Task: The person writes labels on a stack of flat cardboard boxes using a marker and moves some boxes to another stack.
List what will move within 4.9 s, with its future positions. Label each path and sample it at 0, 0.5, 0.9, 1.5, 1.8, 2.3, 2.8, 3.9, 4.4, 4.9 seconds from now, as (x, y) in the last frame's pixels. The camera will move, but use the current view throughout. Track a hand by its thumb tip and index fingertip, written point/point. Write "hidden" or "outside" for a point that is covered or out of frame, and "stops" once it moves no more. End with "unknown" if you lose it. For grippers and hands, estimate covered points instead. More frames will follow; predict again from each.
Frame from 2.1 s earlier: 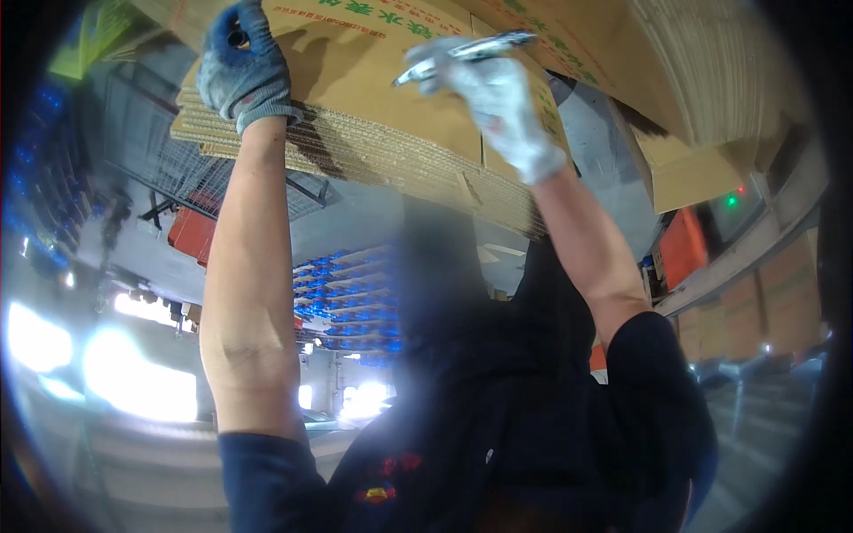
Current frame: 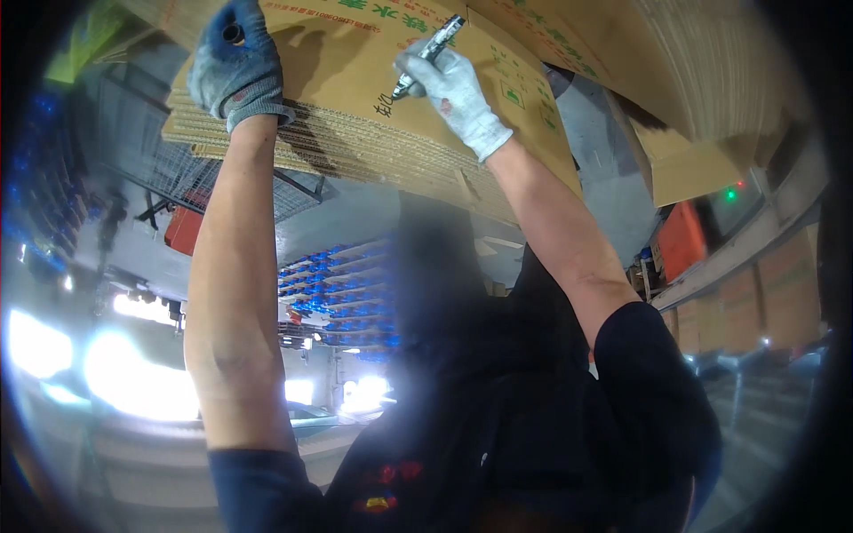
black and white marker pen: (429, 53) (429, 47) (429, 44) (429, 44) (440, 60) (448, 56) (573, 53) (429, 61) (424, 58) (433, 55)
black marker cap: (233, 35) (233, 34) (232, 34) (236, 32) (231, 34) (231, 34) (206, 62) stops
flat printed cardboard box: (407, 60) (407, 60) (407, 60) (407, 60) (407, 60) (407, 60) (597, 20) (558, 35) stops
left hand: (252, 2)/(232, 12) (254, 0)/(236, 10) (252, 1)/(236, 9) outside/(238, 8) (252, 0)/(235, 10) (250, 3)/(233, 10) (221, 20)/(189, 13) (215, 22)/(194, 29) (212, 25)/(198, 34) (213, 27)/(198, 34)
right hand: (396, 59)/(398, 62) (395, 52)/(400, 59) (398, 45)/(402, 53) (400, 45)/(402, 52) (412, 65)/(415, 69) (419, 60)/(420, 58) (509, 57)/(522, 28) (402, 63)/(404, 66) stops

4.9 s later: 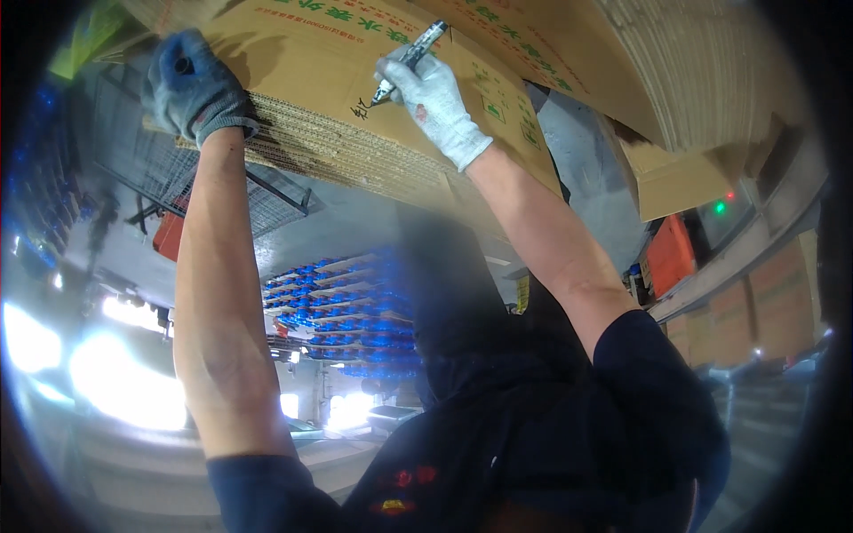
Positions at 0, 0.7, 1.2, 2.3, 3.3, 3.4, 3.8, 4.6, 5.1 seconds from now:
black and white marker pen: (409, 61) (407, 62) (410, 56) (415, 59) (404, 60) (403, 61) (402, 59) (420, 71) (483, 76)
black marker cap: (184, 65) (182, 69) (182, 74) (184, 73) (183, 80) (183, 83) (184, 81) (183, 79) (177, 94)
stack of flat cardboard boxes: (355, 147) (352, 148) (349, 151) (351, 150) (350, 154) (348, 155) (349, 153) (351, 153) (344, 164)
flat printed cardboard box: (371, 60) (371, 60) (371, 60) (371, 60) (371, 60) (371, 60) (371, 60) (371, 60) (422, 42)
left hand: (197, 31)/(184, 38) (196, 33)/(185, 39) (197, 37)/(186, 42) (197, 38)/(187, 44) (196, 48)/(182, 56) (196, 48)/(183, 55) (198, 48)/(182, 57) (198, 46)/(181, 54) (182, 50)/(158, 58)
right hand: (377, 63)/(380, 67) (376, 61)/(381, 67) (380, 57)/(383, 62) (388, 58)/(391, 63) (378, 60)/(379, 66) (379, 61)/(379, 65) (376, 61)/(379, 69) (390, 72)/(393, 75) (442, 75)/(451, 52)

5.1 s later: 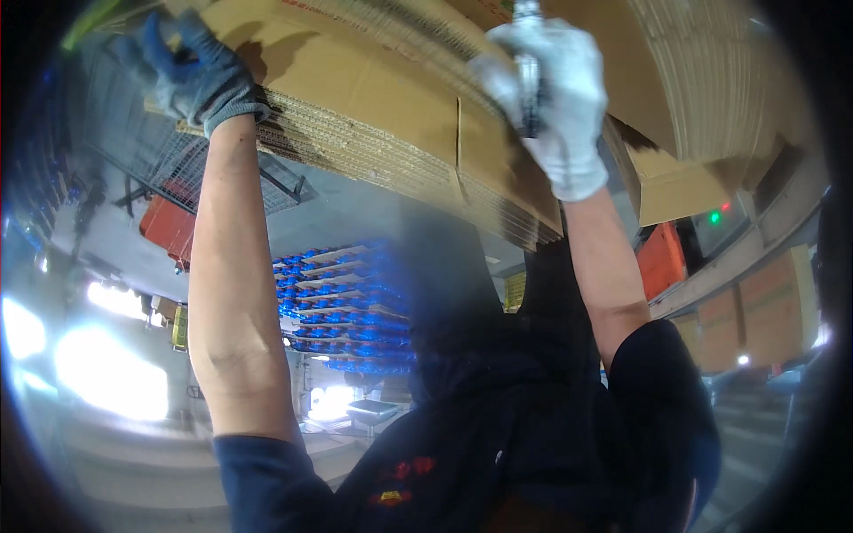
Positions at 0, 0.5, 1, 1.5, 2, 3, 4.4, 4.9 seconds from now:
black and white marker pen: (528, 69) (418, 70) (419, 70) (425, 66) (420, 61) (456, 64) (446, 67) (445, 74)
stack of flat cardboard boxes: (363, 147) (361, 147) (365, 145) (366, 145) (365, 148) (355, 145) (338, 152) (347, 147)
flat printed cardboard box: (467, 27) (572, 51) stops
left hand: (198, 6)/(167, 15) (206, 1)/(185, 5) (206, 1)/(186, 8) (206, 3)/(185, 9) (204, 7)/(185, 13) outside/(207, 0) (195, 15)/(180, 18) (204, 10)/(188, 12)
right hand: (483, 63)/(500, 41) (391, 71)/(394, 73) (390, 69)/(394, 72) (391, 68)/(396, 71) (392, 60)/(394, 67) (440, 57)/(431, 60) (428, 59)/(421, 68) (422, 69)/(420, 76)

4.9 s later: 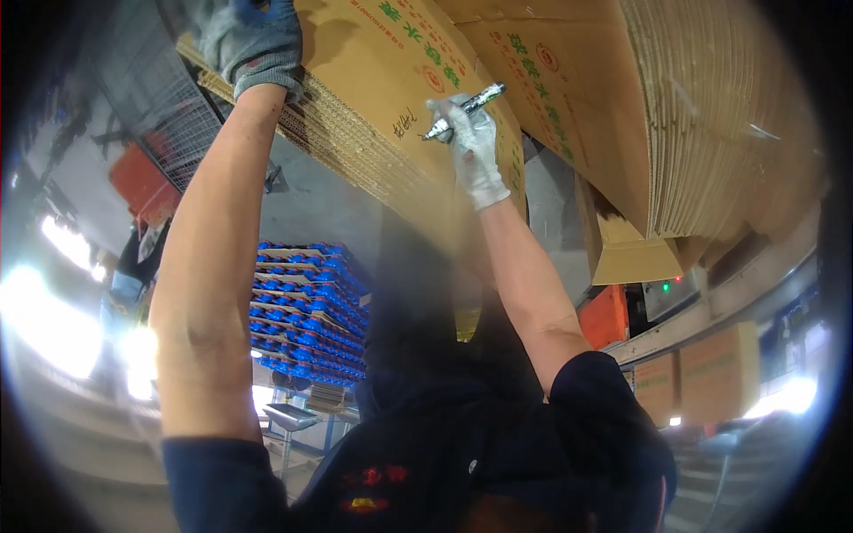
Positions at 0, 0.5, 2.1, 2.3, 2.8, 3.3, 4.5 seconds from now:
black and white marker pen: (464, 111) (474, 113) (462, 126) (438, 138) (439, 143) hidden hidden
black marker cap: hidden hidden hidden (237, 113) (248, 73) hidden hidden
stack of flat cardboard boxes: (363, 153) (360, 164) (384, 75) (330, 135) (314, 157) (350, 177) hidden
flat printed cardboard box: (413, 77) (413, 77) (413, 77) (413, 77) (413, 77) (474, 38) (384, 95)
left hand: outside outside (307, 231)/(294, 225) (241, 81)/(202, 65) (262, 32)/(212, 23) (249, 28)/(223, 11) (278, 22)/outside
right hand: (445, 100)/(441, 105) (459, 107)/(455, 103) (448, 132)/(450, 107) (434, 145)/(438, 131) (415, 169)/(422, 149) (564, 98)/(570, 81) (363, 190)/(363, 171)

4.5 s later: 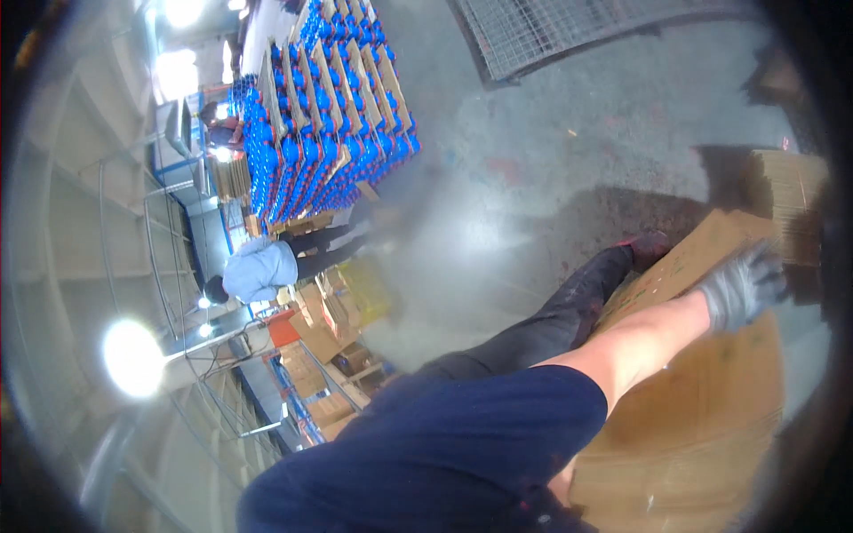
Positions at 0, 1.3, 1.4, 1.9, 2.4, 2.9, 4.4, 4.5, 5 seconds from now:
flat printed cardboard box: (693, 366) (692, 422) stops
left hand: (754, 314)/(774, 293) (752, 280)/(766, 277) (752, 280)/(766, 277) (751, 277)/(765, 277) (750, 278)/(763, 277) (749, 279)/(760, 276) stops
right hand: (634, 335)/(645, 331) (693, 325)/(688, 317) (693, 323)/(688, 316) (692, 318)/(687, 317) (692, 319)/(687, 316) (689, 316)/(687, 310) (690, 310)/(685, 305) (689, 309)/(684, 307) (683, 316)/(678, 311)

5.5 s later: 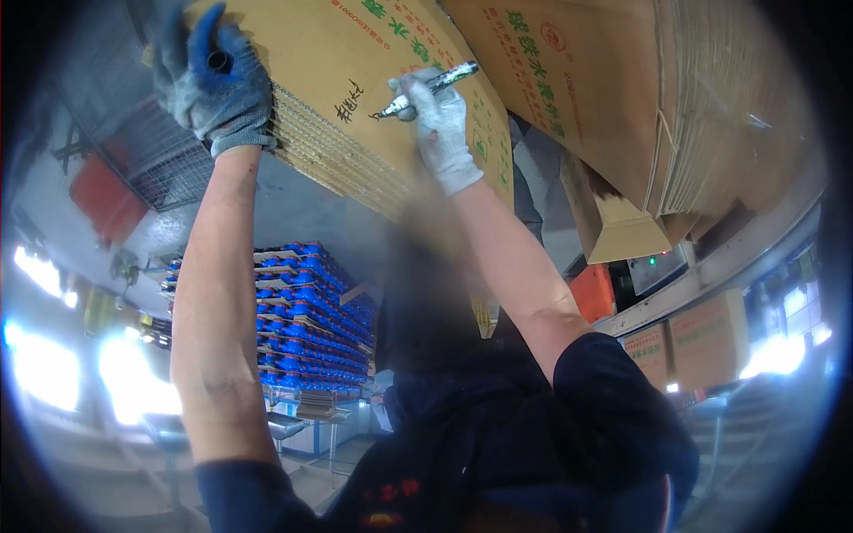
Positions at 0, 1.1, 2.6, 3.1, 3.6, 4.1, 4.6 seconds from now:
black and white marker pen: (428, 89) (410, 92) (414, 81) (417, 84) (422, 79) (435, 76) (419, 74)
stack of flat cardboard boxes: (333, 149) (333, 157) (338, 155) (337, 156) (337, 156) (314, 151) (331, 149)
left hand: (243, 20)/outside (237, 12)/outside stops
right hand: (407, 78)/(405, 81) (383, 86)/(386, 89) (383, 75)/(387, 77) (390, 74)/(393, 79) (398, 67)/(398, 72) (411, 72)/(400, 78) (393, 65)/(392, 70)

